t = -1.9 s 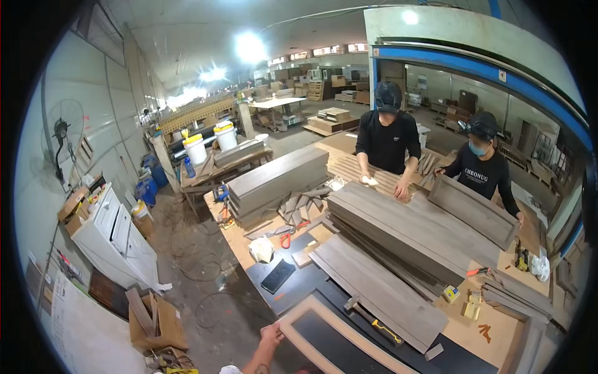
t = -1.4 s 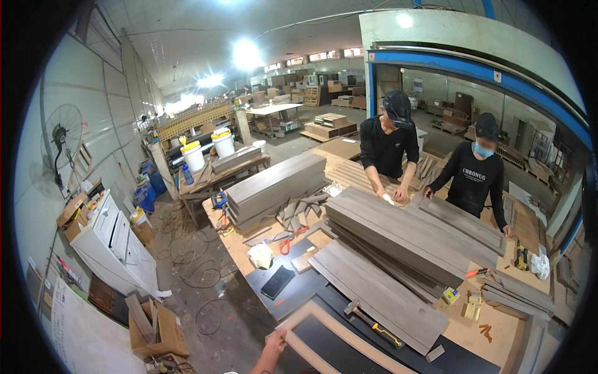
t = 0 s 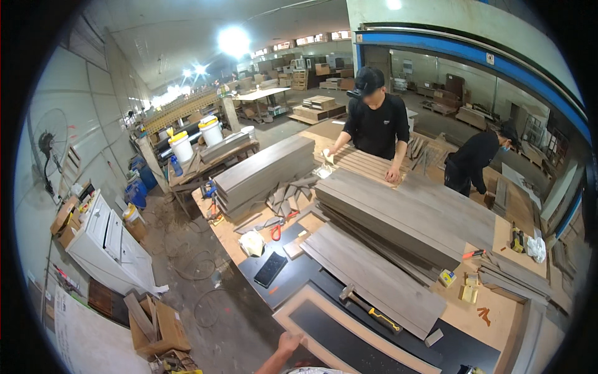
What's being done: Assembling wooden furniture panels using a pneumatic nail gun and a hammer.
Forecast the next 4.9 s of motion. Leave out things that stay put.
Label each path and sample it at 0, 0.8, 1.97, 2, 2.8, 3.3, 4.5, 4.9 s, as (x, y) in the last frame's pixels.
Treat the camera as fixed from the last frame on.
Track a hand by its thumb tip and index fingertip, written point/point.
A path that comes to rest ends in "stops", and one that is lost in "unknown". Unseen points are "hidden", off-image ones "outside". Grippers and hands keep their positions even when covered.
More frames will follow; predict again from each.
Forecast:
left hand: (303, 334)/(299, 336) (298, 314)/(302, 317) (280, 275)/(277, 259) (280, 276)/(277, 260) (274, 267)/(267, 250) (280, 322)/(277, 320) (280, 276)/(279, 261) (281, 273)/(276, 258)
right hand: outside outside (361, 358)/(378, 357) (361, 358)/(378, 357) (360, 356)/(377, 356) (384, 346)/(383, 351) (377, 358)/(389, 359) (377, 359)/(388, 359)

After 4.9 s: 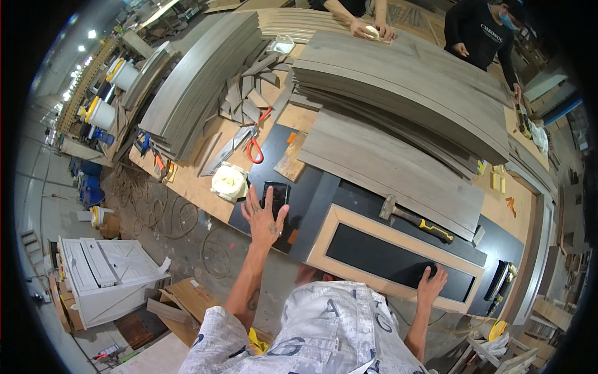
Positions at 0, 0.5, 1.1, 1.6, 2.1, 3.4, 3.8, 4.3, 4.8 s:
hammer with yellow and black handle: (417, 222) (417, 222) (417, 222) (417, 222) (417, 222) (417, 222) (417, 222) (413, 228) (422, 192)
left hand: (288, 207)/(271, 188) (283, 206)/(264, 188) (379, 245)/(375, 239) (472, 248)/(474, 239) (468, 242)/(466, 236) (316, 149)/(299, 140) (316, 149)/(301, 143) (321, 217)/(322, 215) (245, 193)/(239, 199)
right hand: (429, 269)/(439, 265) (430, 268)/(439, 263) (465, 252)/(460, 248) (476, 256)/(473, 242) (476, 256)/(465, 238) (467, 218)/(479, 218) (481, 207)/(480, 207) (412, 236)/(415, 223) (427, 205)/(431, 192)

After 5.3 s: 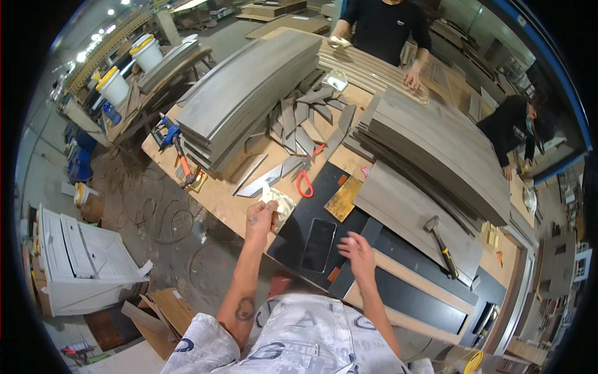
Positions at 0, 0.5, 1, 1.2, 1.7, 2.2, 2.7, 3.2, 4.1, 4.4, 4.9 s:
white plastic glue bag: (276, 206) (395, 299) (387, 305) (377, 299) (376, 296) (373, 295) (379, 288) (390, 266) (441, 285) (460, 296) (476, 307)
left hand: (274, 202)/(276, 215) (315, 267)/(316, 273) (290, 237)/(292, 233) (290, 234)/(291, 229) (291, 234)/(291, 230) (291, 235)/(292, 229) (292, 235)/(293, 229) (277, 251)/(279, 246) (296, 316)/(294, 316) (309, 330)/(308, 330) (326, 325)/(323, 325)
right hand: (351, 239)/(348, 234) (417, 288)/(397, 275) (399, 301)/(392, 291) (383, 293)/(391, 287) (379, 290)/(389, 287) (376, 288)/(384, 285) (382, 279)/(391, 276) (395, 256)/(402, 254) (444, 279)/(451, 277) (462, 290)/(468, 288) (479, 303)/(483, 301)

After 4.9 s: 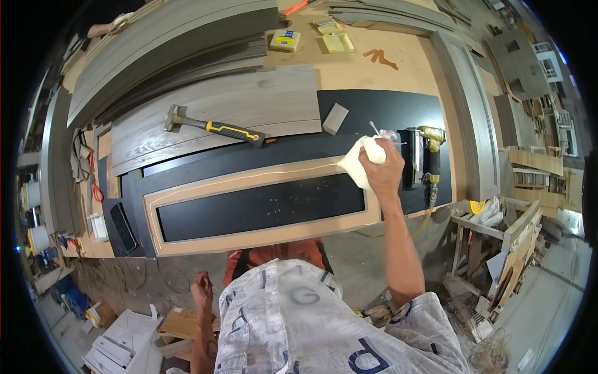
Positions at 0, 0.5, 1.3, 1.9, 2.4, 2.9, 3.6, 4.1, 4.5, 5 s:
white plastic glue bag: (362, 160) (396, 169) (390, 225) (299, 239) (220, 247) (185, 247) (158, 240) (144, 220) (153, 217) (161, 207)
left hand: (205, 275)/(207, 275) (200, 275)/(203, 272) (196, 263)/(197, 261) (176, 284)/(178, 284) (173, 294)/(177, 294) (178, 296)/(182, 296) (180, 300)/(184, 299) (171, 296)/(175, 295) (147, 277)/(152, 275) (157, 282)/(162, 282)
right hand: (363, 150)/(373, 143) (399, 157)/(409, 152) (393, 216)/(403, 212) (306, 227)/(314, 220) (225, 234)/(229, 227) (188, 233)/(191, 226) (160, 226)/(160, 218) (145, 201)/(149, 195) (151, 194)/(156, 185) (156, 194)/(163, 183)

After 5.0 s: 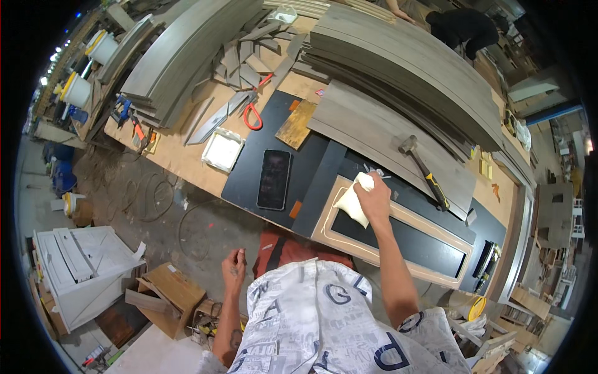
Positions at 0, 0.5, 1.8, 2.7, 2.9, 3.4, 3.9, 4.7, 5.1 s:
grey wood-grain panel: (396, 145) (396, 145) (396, 145) (396, 145) (396, 145) (402, 161) (395, 151) (408, 186) (392, 241)
hammer with yellow and black handle: (424, 172) (424, 172) (424, 172) (424, 172) (424, 172) (423, 181) (482, 208) stops
white plastic glue bag: (356, 198) (360, 182) (229, 144) (223, 150) stops
left hand: (241, 250)/(243, 253) (226, 212)/(231, 215) (230, 156)/(233, 140) (213, 157)/(212, 155) (207, 164)/(209, 175) (343, 155)/(337, 168) (351, 126)/(350, 131) (396, 230)/(392, 210) (373, 273)/(371, 263)
right hand: (357, 184)/(364, 179) (387, 167)/(393, 156) (240, 152)/(245, 140) (280, 160)/(287, 154) (396, 186)/(403, 188) (422, 198)/(431, 192) (479, 221)/(483, 221) (494, 266)/(498, 262) (478, 280)/(477, 279)

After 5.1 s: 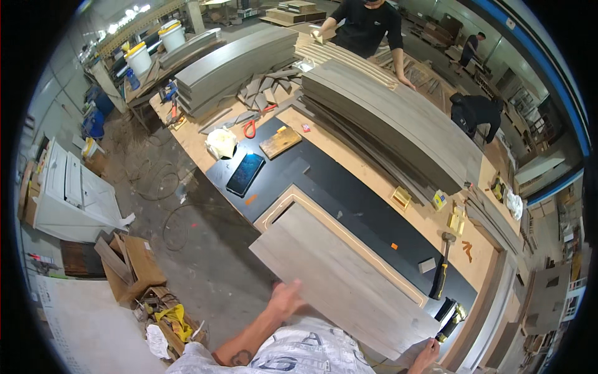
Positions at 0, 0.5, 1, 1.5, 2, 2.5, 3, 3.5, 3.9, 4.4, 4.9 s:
grey wood-grain panel: (344, 280) (344, 264) (341, 264) (348, 270) (352, 271) (352, 272) (344, 266) (340, 265) (350, 272) (357, 274) (350, 275)
left hand: (302, 282)/(306, 277) (299, 251)/(305, 251) (292, 249)/(293, 251) (286, 251)/(290, 252) (285, 249)/(287, 247) (286, 250)/(290, 248) (289, 253)/(284, 265) (283, 254)/(283, 252) (296, 265)/(299, 261) (299, 217)/(289, 216) (294, 201)/(287, 196)
right hand: (433, 340)/(433, 340) (430, 322)/(429, 323) (429, 319)/(429, 319) (422, 321)/(423, 323) (415, 319)/(415, 321) (417, 318)/(416, 322) (417, 317)/(417, 323) (415, 311)/(421, 310) (422, 316)/(430, 315) (424, 320)/(431, 322) (425, 306)/(430, 312)

